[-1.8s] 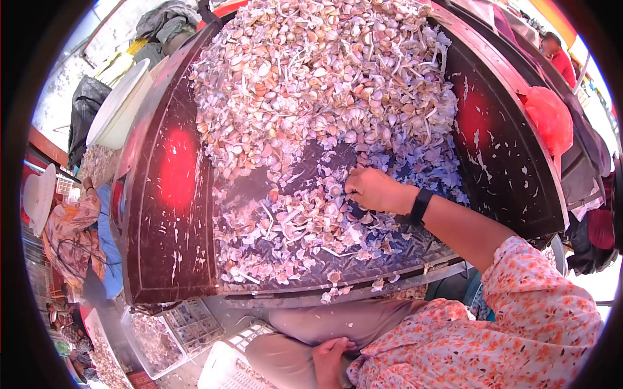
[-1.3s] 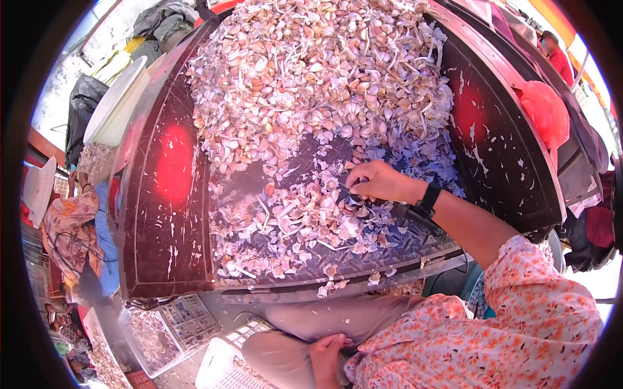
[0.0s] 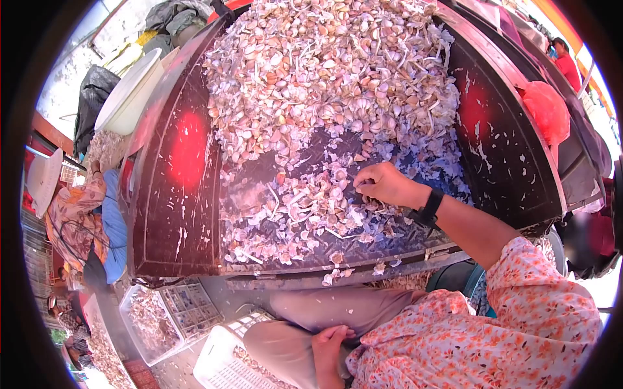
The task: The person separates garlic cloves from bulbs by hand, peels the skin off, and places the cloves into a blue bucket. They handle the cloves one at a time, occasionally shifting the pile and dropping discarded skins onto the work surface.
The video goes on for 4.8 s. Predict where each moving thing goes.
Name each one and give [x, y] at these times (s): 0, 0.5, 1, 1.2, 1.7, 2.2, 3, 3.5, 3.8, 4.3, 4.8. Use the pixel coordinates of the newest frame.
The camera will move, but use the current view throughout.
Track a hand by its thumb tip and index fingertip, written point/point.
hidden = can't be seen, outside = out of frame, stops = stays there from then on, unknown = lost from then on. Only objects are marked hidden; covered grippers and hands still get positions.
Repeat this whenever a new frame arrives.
handful of garlic cloves: hidden [399, 215] hidden hidden hidden hidden [399, 185] [424, 143] [423, 142] [409, 156] [412, 152]
left hand: [344, 328]/[348, 327] [343, 323]/[345, 320] [383, 246]/[380, 237] [383, 202]/[380, 191] [367, 200]/[366, 196] [364, 200]/[364, 200] [386, 173]/[388, 166] [367, 142]/[367, 141] [374, 162]/[374, 160] [382, 136]/[379, 131] [366, 155]/[364, 156]
right hand: [360, 189]/[357, 187] [394, 207]/[379, 210] [521, 336]/[489, 321] [540, 293]/[516, 296] [544, 270]/[533, 279] [551, 245]/[546, 247] [394, 167]/[382, 172] [417, 132]/[412, 126] [415, 132]/[409, 127] [403, 141]/[393, 143] [406, 139]/[400, 140]

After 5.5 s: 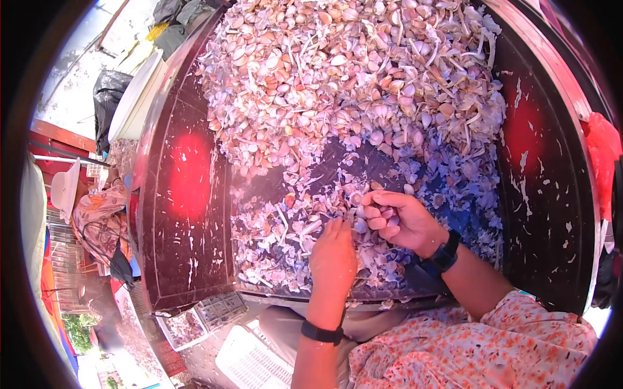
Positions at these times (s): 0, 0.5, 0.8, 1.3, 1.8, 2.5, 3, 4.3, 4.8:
handful of garlic cloves: [386, 215] [400, 199] [405, 193] [389, 207] [403, 195] [403, 199] stops
left hand: [346, 237]/[342, 223] [332, 229]/[332, 222] [347, 226]/[349, 220] [350, 208]/[348, 203] [367, 214]/[368, 213] [344, 215]/[348, 200] [453, 384]/[484, 364] [433, 386]/[464, 375] outside/[476, 376]
right hand: [379, 194]/[368, 200] [389, 183]/[379, 185] [395, 175]/[385, 176] [380, 187]/[368, 191] [396, 175]/[385, 181] [394, 179]/[384, 183] stops

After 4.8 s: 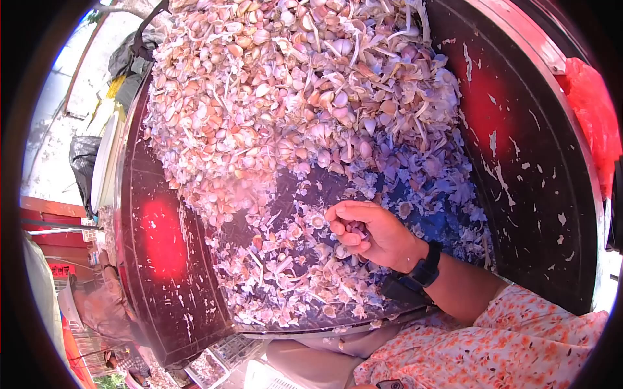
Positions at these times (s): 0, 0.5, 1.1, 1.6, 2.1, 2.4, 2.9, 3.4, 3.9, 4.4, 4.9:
handful of garlic cloves: [357, 230] [362, 217] [362, 215] [352, 235] [344, 236] [351, 253] [352, 238] [348, 248] [345, 257] [364, 254] [356, 230]
white garlic clove: hidden hidden [318, 252] [307, 249] [318, 248] [316, 251] [313, 253] [317, 255] [321, 250] [344, 254] [330, 219]
left hand: outside [344, 265]/[340, 250] [322, 258]/[313, 243] [295, 258]/[301, 236] [308, 250]/[312, 239] [298, 254]/[313, 247] [297, 255]/[310, 253] [304, 260]/[315, 256] [309, 262]/[321, 257] [310, 269]/[328, 267] [307, 267]/[293, 251]
right hand: [342, 210]/[333, 217] [352, 200]/[342, 205] [351, 201]/[340, 199] [338, 222]/[327, 220] [324, 240]/[314, 236] [327, 242]/[314, 240] [334, 222]/[323, 220] [322, 246]/[309, 248] [326, 238]/[310, 247] [347, 245]/[327, 258] [335, 214]/[324, 215]

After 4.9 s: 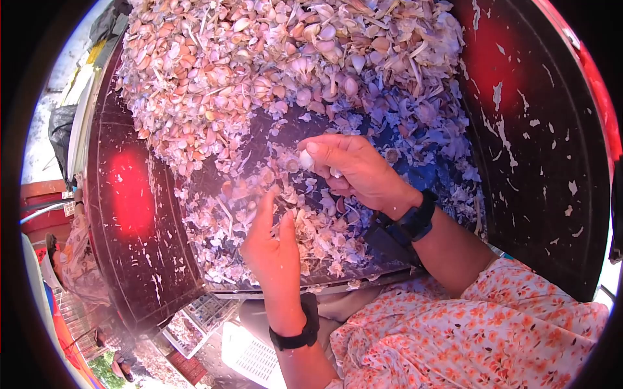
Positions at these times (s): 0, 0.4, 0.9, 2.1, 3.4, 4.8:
handful of garlic cloves: [336, 173] [346, 161] [347, 160] [344, 165] [345, 168] [340, 168]
left hand: [279, 216]/[263, 196] [342, 216]/[345, 210] [314, 197]/[310, 198] [354, 219]/[355, 211] [288, 228]/[282, 211] outside
right hand: [313, 152]/[300, 154] [326, 139]/[311, 140] [328, 138]/[317, 139] [324, 144]/[313, 143] [331, 137]/[315, 141] [322, 150]/[311, 149]

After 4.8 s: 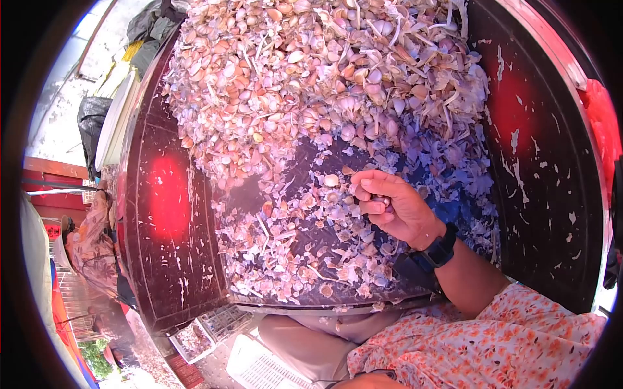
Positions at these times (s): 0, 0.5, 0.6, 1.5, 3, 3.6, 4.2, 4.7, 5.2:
handful of garlic cloves: [382, 200] [387, 191] [387, 191] [384, 190] [385, 192] [385, 191] [386, 192] [371, 236] [358, 250]
yellowish garlic clove: hidden hidden hidden hidden hidden [329, 266] [336, 302] [353, 246] hidden
left hand: outside [345, 227]/[339, 216] [332, 215]/[319, 200] [320, 234]/[325, 226] [321, 247]/[321, 239] [330, 275]/[323, 254] [342, 311]/[316, 295] [346, 255]/[341, 245] [325, 358]/[318, 350]
right hand: [367, 183]/[358, 181] [376, 171]/[364, 169] [375, 171]/[363, 168] [372, 171]/[362, 168] [373, 173]/[363, 169] [374, 172]/[364, 168] [374, 171]/[362, 168] [354, 203]/[328, 228] [342, 231]/[332, 240]

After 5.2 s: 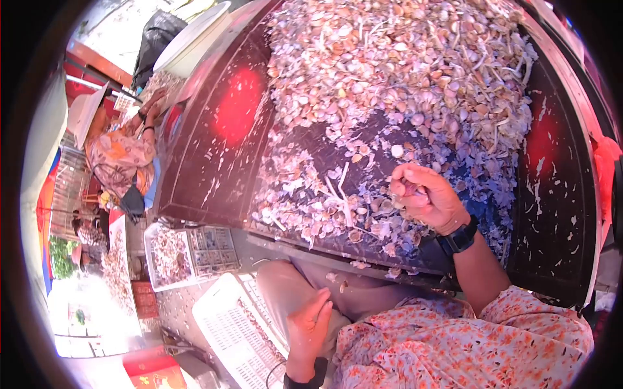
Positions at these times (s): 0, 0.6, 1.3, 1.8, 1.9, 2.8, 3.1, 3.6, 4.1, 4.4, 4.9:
round pale garlic clove: [397, 151] [397, 151] [376, 156] [361, 160] [366, 157] hidden hidden hidden hidden [417, 201] hidden
left hand: [330, 306]/[327, 295] [348, 338]/[346, 332] [345, 340]/[344, 332] [343, 333]/[343, 326] [341, 333]/[341, 325] outside outside [307, 345]/[300, 337] [312, 336]/[308, 327] stops
right hand: [410, 170]/[400, 175] [251, 325]/[250, 298] [381, 152]/[378, 152] [361, 166]/[357, 163] [363, 166]/[360, 161] [309, 312]/[307, 316] [353, 257]/[343, 254] [415, 191]/[407, 185] [397, 212]/[398, 198] [401, 187]/[395, 189] [364, 220]/[369, 212]

